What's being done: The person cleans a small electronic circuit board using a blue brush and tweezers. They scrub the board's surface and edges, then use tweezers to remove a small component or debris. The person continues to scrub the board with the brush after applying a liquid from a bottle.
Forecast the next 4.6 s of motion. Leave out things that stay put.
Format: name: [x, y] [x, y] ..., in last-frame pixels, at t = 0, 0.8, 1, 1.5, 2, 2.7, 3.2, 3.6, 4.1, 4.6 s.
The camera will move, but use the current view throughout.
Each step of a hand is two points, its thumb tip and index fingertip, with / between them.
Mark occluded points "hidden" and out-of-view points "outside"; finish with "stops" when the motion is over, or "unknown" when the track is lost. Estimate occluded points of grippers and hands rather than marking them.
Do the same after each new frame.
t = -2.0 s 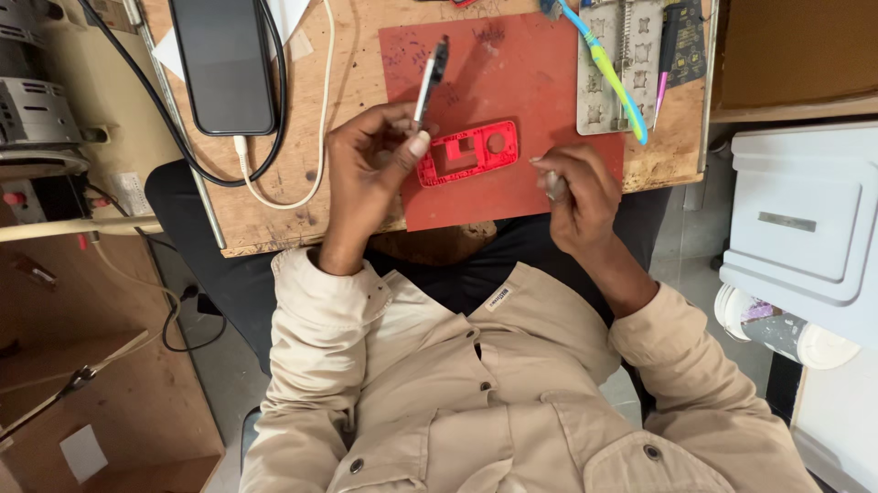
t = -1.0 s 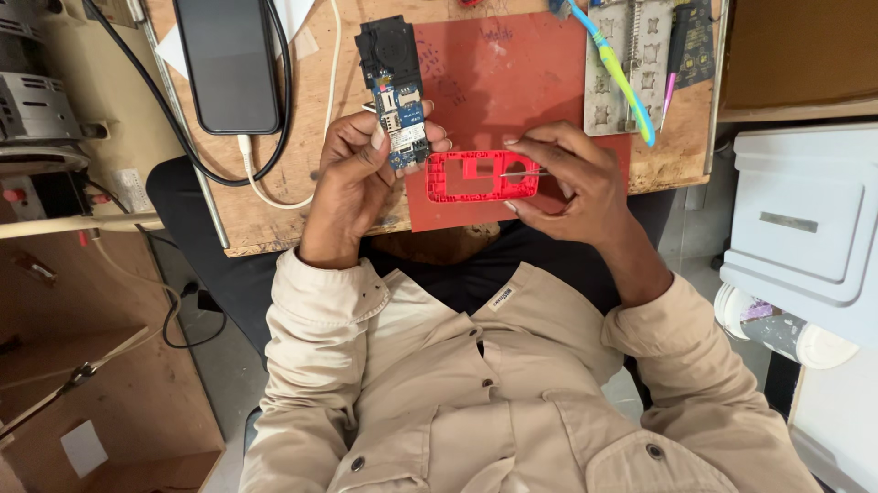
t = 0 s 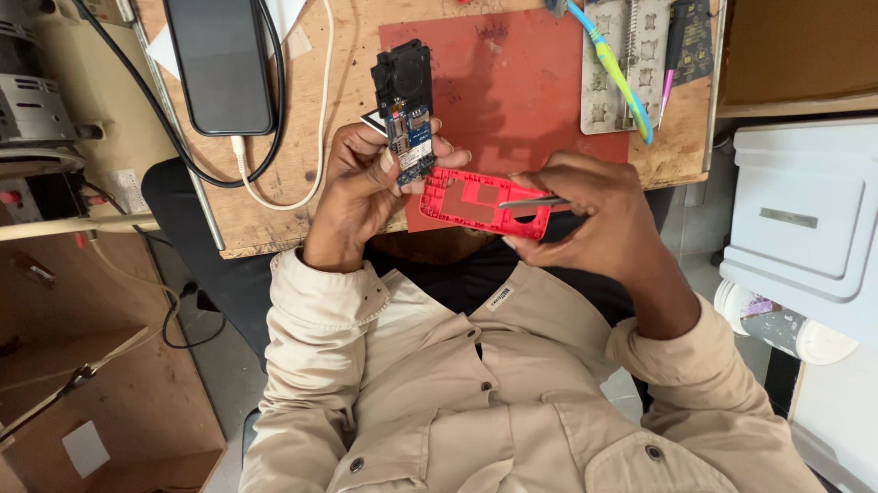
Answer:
phone circuit board with screen: [406, 112] [377, 96] [381, 98] [394, 113] [390, 112] [377, 133] [385, 150] [382, 150] [383, 161] [378, 161]
red phone housing frame: [486, 204] [535, 130] [540, 101] [532, 38] stops
metal tweezers: [546, 201] [588, 125] [586, 104] [491, 185] [517, 161] [516, 128] stops
blue and green toothbrush: [610, 64] [610, 64] [610, 64] [610, 64] [610, 64] [606, 4] [525, 177] [570, 171] [565, 172] [562, 161]
left hand: [393, 154]/[428, 124] [362, 141]/[414, 114] [368, 148]/[414, 124] [387, 164]/[424, 132] [387, 167]/[418, 128] [397, 181]/[397, 117] [419, 198]/[413, 132] [413, 197]/[413, 140] [411, 210]/[408, 140] [413, 203]/[408, 143]
right hand: [516, 237]/[520, 177] [555, 165]/[577, 108] [559, 140]/[586, 78] [516, 200]/[498, 170] [533, 176]/[524, 149] [623, 16]/[621, 2] [497, 180]/[483, 160] [550, 177]/[529, 158] [542, 174]/[518, 160] [551, 177]/[516, 161]

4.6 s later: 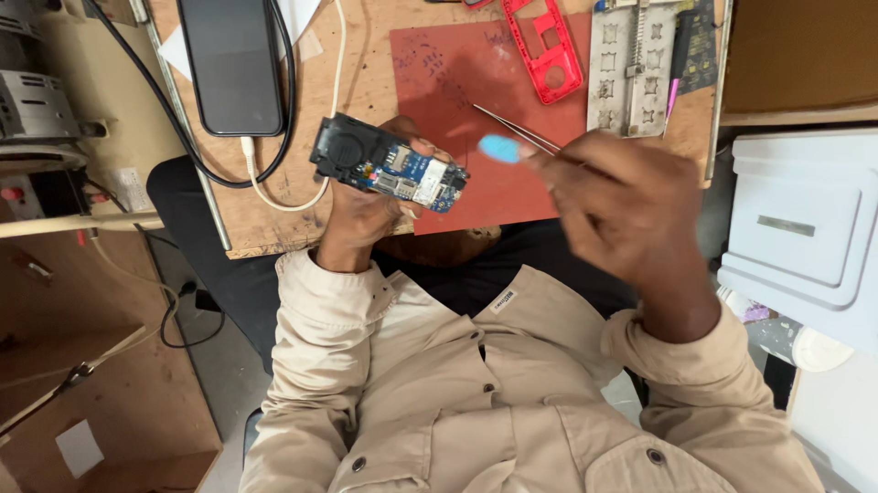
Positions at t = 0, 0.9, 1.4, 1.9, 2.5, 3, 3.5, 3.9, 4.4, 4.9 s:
phone circuit board with screen: [390, 163] [397, 168] [399, 166] [396, 166] [400, 169] [398, 170] [392, 172] [396, 173] [398, 180] [399, 185]
blue and green toothbrush: [576, 167] [560, 192] [593, 181] [567, 196] [577, 186] [559, 209] [549, 228] [558, 225] [556, 234] [560, 233]
left hand: [423, 205]/[419, 146] [427, 212]/[428, 154] [434, 216]/[426, 150] [437, 212]/[431, 146] [436, 212]/[436, 152] [429, 212]/[431, 154] [430, 216]/[423, 156] [432, 217]/[428, 159] [440, 224]/[433, 164] [443, 233]/[433, 167]
right hand: [560, 182]/[526, 165] [542, 200]/[517, 179] [568, 186]/[543, 160] [546, 194]/[527, 176] [551, 186]/[537, 172] [529, 210]/[506, 197] [528, 236]/[497, 223] [529, 227]/[502, 209] [530, 246]/[502, 231] [535, 248]/[506, 232]

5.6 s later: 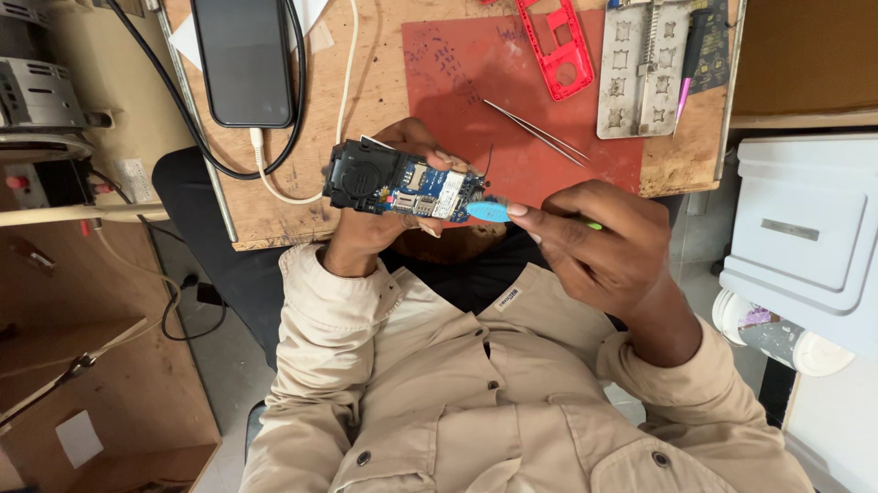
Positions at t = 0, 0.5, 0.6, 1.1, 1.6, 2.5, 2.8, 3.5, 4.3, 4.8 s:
phone circuit board with screen: [403, 182] [406, 183] [405, 183] [401, 198] [403, 220] [394, 204] [389, 207] [429, 177] [493, 165] [490, 177]
blue and green toothbrush: [573, 222] [552, 242] [559, 241] [578, 226] [577, 231] [588, 222] [583, 232] [584, 204] [577, 216] [568, 207]
left hand: [446, 233]/[445, 165] [446, 235]/[445, 167] [447, 218]/[443, 162] [443, 243]/[445, 175] [446, 258]/[447, 194] [440, 254]/[438, 179] [435, 255]/[436, 186] [457, 217]/[466, 176] [509, 201]/[494, 99] [503, 214]/[498, 146]
right hand: [534, 226]/[516, 207] [532, 251]/[504, 236] [530, 249]/[509, 235] [535, 233]/[534, 223] [533, 239]/[530, 231] [537, 223]/[548, 216] [539, 230]/[549, 220] [535, 209]/[545, 197] [516, 188]/[530, 179] [525, 200]/[519, 168]

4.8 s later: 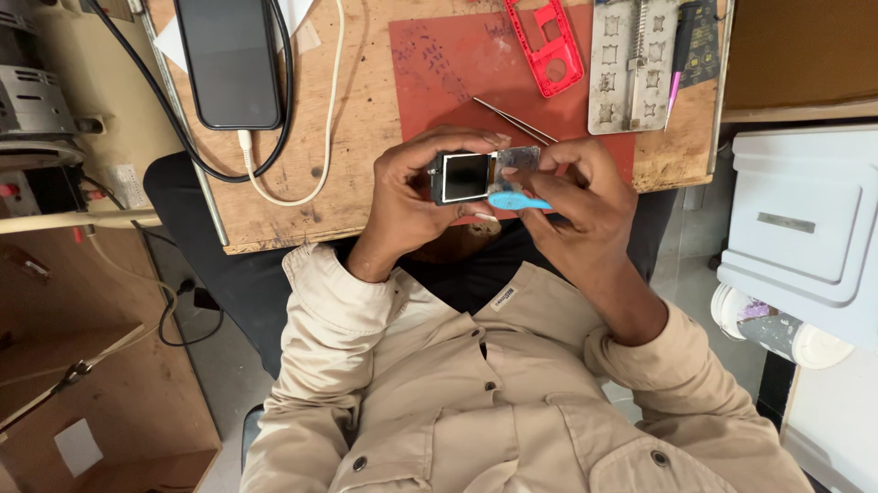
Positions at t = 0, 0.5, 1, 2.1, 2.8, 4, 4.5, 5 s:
phone circuit board with screen: [486, 177] [486, 184] [487, 190] [488, 189] [477, 180] [511, 207] stops
blue and green toothbrush: [565, 205] [562, 208] [576, 197] [574, 191] [614, 168] stops
left hand: [499, 214]/[493, 145] [500, 217]/[499, 152] [499, 229]/[497, 163] [501, 234]/[501, 164] [483, 223]/[477, 157] [526, 225]/[523, 199] [523, 224]/[521, 195] [524, 225]/[521, 192]
right hand: [522, 199]/[515, 167] [519, 191]/[510, 170] [538, 188]/[519, 162] [513, 191]/[519, 169] [560, 163]/[566, 158] [553, 153]/[562, 150] stops

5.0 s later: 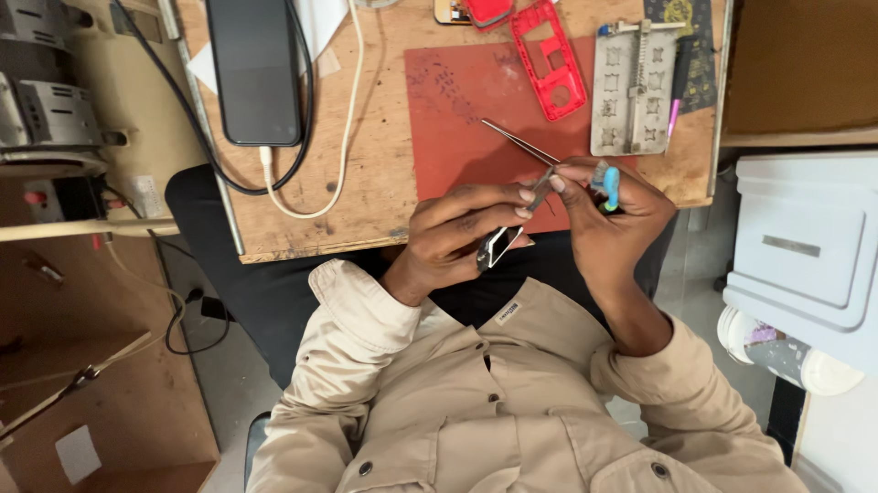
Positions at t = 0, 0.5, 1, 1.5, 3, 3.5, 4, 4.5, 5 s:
phone circuit board with screen: [516, 222] [519, 222] [456, 168] [389, 135] [409, 136] [408, 133] [404, 131] [404, 133] [410, 140]
metal tweezers: [530, 148] [530, 148] [530, 148] [530, 148] [530, 148] [539, 142] [624, 72] [525, 184] [527, 192]
blue and green toothbrush: [612, 193] [604, 185] [616, 161] [552, 155] [525, 160] stops
metal circuit board holder: [632, 89] [632, 89] [632, 89] [632, 89] [666, 58] [660, 61] stops
left hand: [527, 240]/[524, 208] [528, 243]/[527, 212] [464, 197]/[457, 133] [364, 135]/[389, 90] [397, 132]/[414, 91] [383, 132]/[408, 85] [370, 131]/[415, 87] [369, 133]/[419, 89] [372, 137]/[432, 99]
right hand: [558, 173]/[562, 168] [558, 168]/[561, 168] [570, 157]/[576, 134] [519, 182]/[516, 145] [669, 76]/[679, 74] [571, 156]/[573, 150] [584, 93]/[598, 77] [486, 175]/[491, 166] [481, 186]/[485, 175]

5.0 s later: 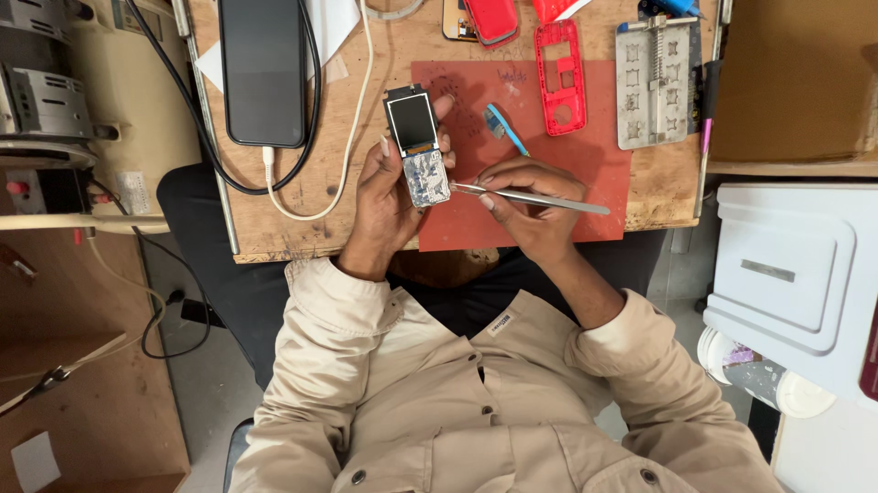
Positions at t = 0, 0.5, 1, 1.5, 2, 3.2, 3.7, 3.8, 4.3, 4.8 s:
phone circuit board with screen: [417, 147] [423, 154] [435, 162] [438, 166] [442, 171] [451, 186] [450, 181] [451, 178] [453, 171] [459, 174]
metal tweezers: [532, 199] [533, 199] [534, 200] [535, 198] [539, 198] [542, 185] [545, 185] [549, 184] [500, 215] [486, 224]
left hand: [381, 141]/[439, 109] [388, 143]/[446, 124] [401, 150]/[455, 132] [403, 153]/[450, 142] [411, 159]/[457, 156] [428, 174]/[461, 187] [430, 177]/[476, 151] [428, 174]/[472, 142] [432, 166]/[463, 136] [441, 172]/[471, 139]
right hand: [483, 194]/[487, 183] [485, 192]/[491, 182] [483, 195]/[489, 180] [483, 195]/[488, 183] [483, 201]/[486, 189] [489, 202]/[492, 190] [490, 198]/[495, 193] [496, 195]/[497, 186] [482, 191]/[473, 166] [477, 196]/[481, 188]

